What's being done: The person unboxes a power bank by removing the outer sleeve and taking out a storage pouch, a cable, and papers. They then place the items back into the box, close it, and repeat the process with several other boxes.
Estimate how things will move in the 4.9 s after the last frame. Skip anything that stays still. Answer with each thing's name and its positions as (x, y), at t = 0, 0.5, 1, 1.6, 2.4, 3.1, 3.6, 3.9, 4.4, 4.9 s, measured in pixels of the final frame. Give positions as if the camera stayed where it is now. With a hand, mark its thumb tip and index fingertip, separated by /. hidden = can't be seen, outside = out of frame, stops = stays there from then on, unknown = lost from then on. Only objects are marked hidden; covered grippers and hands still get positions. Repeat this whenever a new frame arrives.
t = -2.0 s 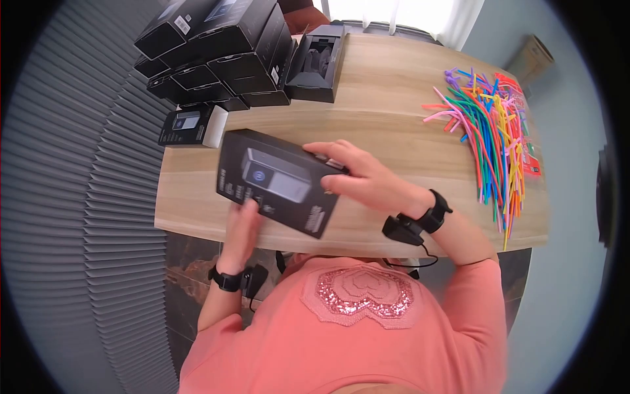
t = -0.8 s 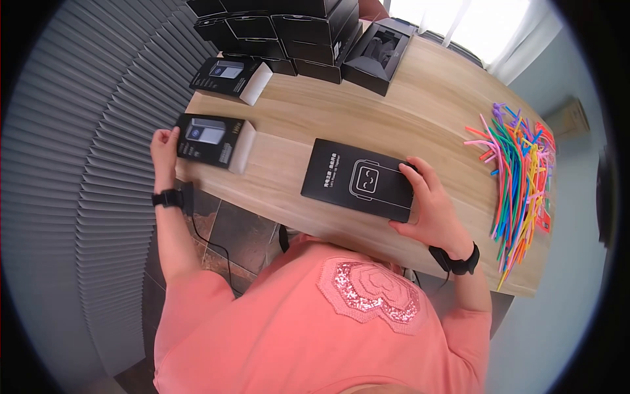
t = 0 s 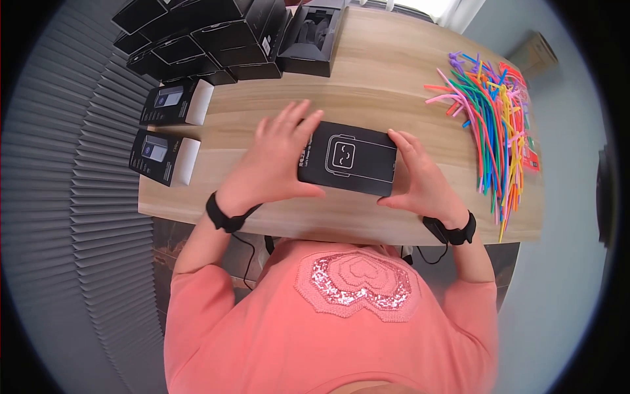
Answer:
black flip-lid box: (348, 159) (349, 159) (326, 164) (322, 187) (354, 178) (441, 181) (426, 173) (425, 172) (428, 180) (403, 195)
gray drawstring pouch: hidden hidden hidden hidden hidden (439, 185) (427, 155) (425, 159) (467, 73) (414, 63)
left hand: (317, 186)/(318, 110) (333, 183)/(317, 103) (233, 144)/(261, 134) (279, 167)/(256, 143) (303, 165)/(322, 136) (401, 148)/(409, 142) (378, 158)/(385, 154) (374, 159)/(386, 156) (374, 157)/(384, 159) (379, 154)/(372, 165)
right hand: (386, 202)/(393, 129) (384, 207)/(404, 128) (367, 193)/(353, 168) (353, 206)/(340, 196) (400, 149)/(392, 145) (485, 180)/(479, 172) (437, 192)/(432, 177) (435, 173)/(432, 169) (498, 59)/(485, 65) (430, 55)/(434, 62)

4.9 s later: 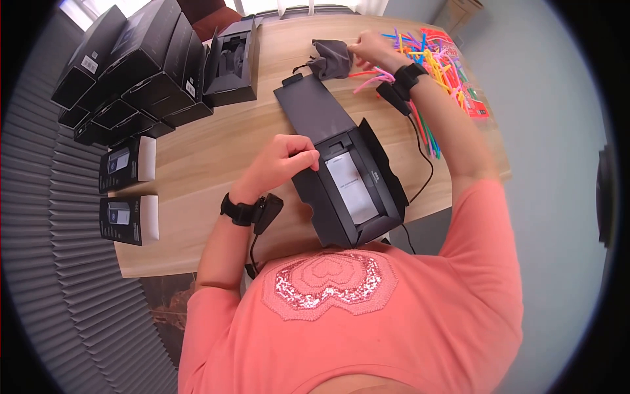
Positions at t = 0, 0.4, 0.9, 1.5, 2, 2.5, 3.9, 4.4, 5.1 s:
black flip-lid box: (349, 187) (351, 189) (348, 189) (349, 189) (349, 190) (348, 192) (365, 186) (366, 183) (348, 190)
gray drawstring pouch: (332, 59) (327, 62) (337, 43) (323, 38) (317, 39) (301, 21) (318, 54) stops
folded white paper manual: (351, 187) (351, 187) (351, 187) (351, 187) (351, 187) (351, 187) hidden (423, 125) (330, 112)
left hand: (314, 158)/(312, 169) (310, 160)/(309, 172) (310, 160)/(309, 171) (311, 159)/(311, 171) (310, 159)/(310, 169) (309, 162)/(306, 174) (329, 176)/(327, 186) (326, 172)/(322, 185) (309, 160)/(296, 178)
right hand: (345, 47)/(352, 52) (334, 58)/(341, 52) (348, 14)/(343, 11) (329, 6)/(334, 10) outside outside (371, 188)/(358, 175) (435, 136)/(430, 113) (381, 152)/(366, 125)

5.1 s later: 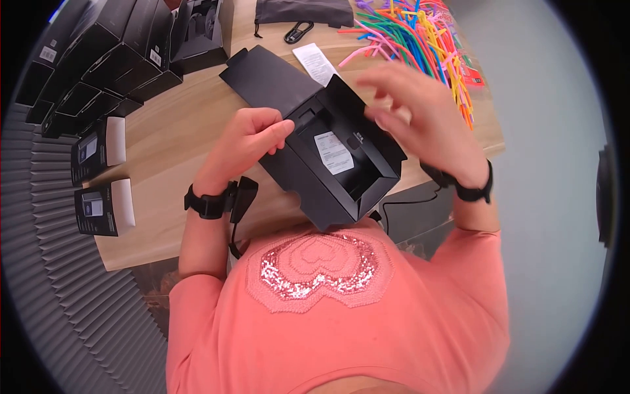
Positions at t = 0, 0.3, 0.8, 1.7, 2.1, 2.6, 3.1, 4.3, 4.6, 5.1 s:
black flip-lid box: (337, 158) (330, 165) (331, 164) (337, 155) (329, 159) (354, 142) (386, 48) (198, 29) stops
black flip-lid box: (201, 33) (201, 33) (201, 33) (201, 33) (201, 33) (201, 33) (210, 33) (222, 170) (221, 175) (215, 182)
gray drawstring pouch: (303, 11) (303, 11) (303, 11) (303, 11) (303, 11) (303, 11) (303, 11) (311, 18) (316, 23) (300, 4)
small white paper slip: (334, 153) (344, 155) (359, 159) (346, 34) (312, 62) stops
left hand: (290, 124)/(275, 145) (291, 123)/(277, 146) (289, 125)/(277, 145) (282, 120)/(272, 139) (250, 114)/(252, 127) (274, 109)/(268, 97) (234, 62)/(225, 38) (201, 193)/(185, 154) (196, 197)/(176, 156) (182, 202)/(174, 164)
right hand: (376, 113)/(359, 82) (340, 157)/(331, 150) (353, 129)/(344, 118) (356, 44)/(355, 29) (368, 167)/(357, 118) (402, 147)/(399, 122) (443, 57)/(447, 37) (285, 41)/(294, 23) (312, 38)/(303, 19) outside

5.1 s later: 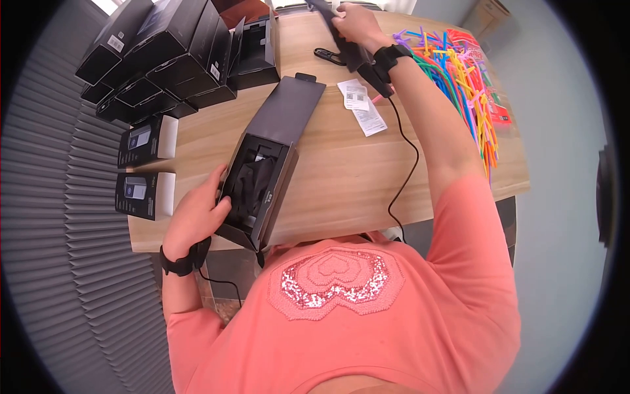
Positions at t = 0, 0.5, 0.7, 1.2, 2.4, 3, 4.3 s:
black flip-lid box: (256, 190) (263, 185) (270, 180) (286, 170) (303, 161) (305, 160) (343, 170)
gray drawstring pouch: (345, 39) (359, 38) stops
coiled black cable: (329, 56) (325, 49) (335, 34) (344, 58) (348, 89) (347, 83) (347, 83)
small white paper slip: (354, 97) (354, 97) (354, 97) (350, 91) (344, 70) stops
gray drawstring pouch: (256, 187) (256, 187) (256, 187) (256, 187) (256, 187) (256, 187) (340, 150)
left hand: (225, 200)/(223, 167) (222, 192)/(224, 177) (229, 188)/(228, 175) (243, 178)/(242, 164) (260, 172)/(256, 158) (264, 171)/(257, 157) (307, 121)/(306, 129)
right hand: (338, 19)/(339, 17) (343, 51)/(341, 50) (352, 42)/(350, 39) (357, 105)/(360, 94) (361, 121)/(357, 100) (401, 84)/(397, 74) (354, 134)/(347, 122)

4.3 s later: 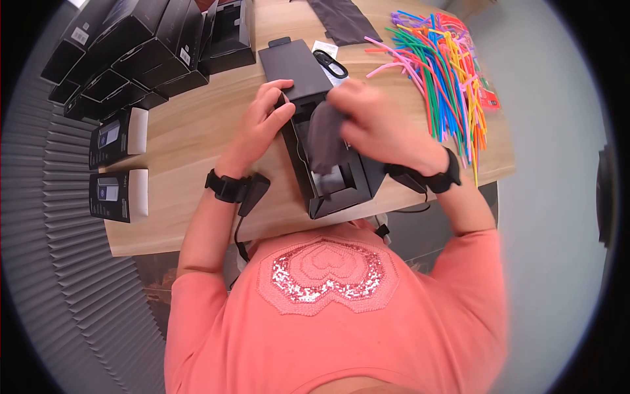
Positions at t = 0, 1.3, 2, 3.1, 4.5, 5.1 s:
gray drawstring pouch: (326, 136) (377, 50) (374, 58) (382, 47) (388, 79) (364, 6)
left hand: (288, 105)/(287, 114) (250, 87)/(273, 117) stops
right hand: (341, 119)/(333, 105) (413, 42)/(414, 36) (406, 44)/(409, 47) (382, 15)/(382, 15) (388, 37)/(392, 33) outside

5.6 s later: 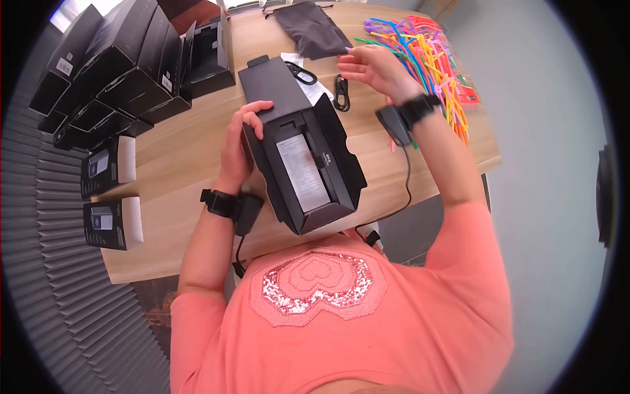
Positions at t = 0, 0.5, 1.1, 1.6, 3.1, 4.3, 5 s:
black flip-lid box: (303, 171) (301, 172) (300, 168) (306, 167) (335, 158) (251, 42) (253, 41)
folded white paper manual: (302, 173) (302, 173) (304, 183) (336, 47) (302, 82) stops
left hand: (234, 111)/(259, 134) (233, 110)/(255, 137) (236, 108)/(266, 107) (232, 110)/(258, 131) (235, 107)/(257, 86) (217, 95)/(230, 90) (56, 70)/(29, 94)
right hand: (351, 47)/(345, 53) (332, 185)/(324, 169) (314, 175)/(300, 166) (346, 55)/(343, 41) (381, 180)/(381, 175) (274, 43)/(285, 54) (294, 52)/(300, 42)

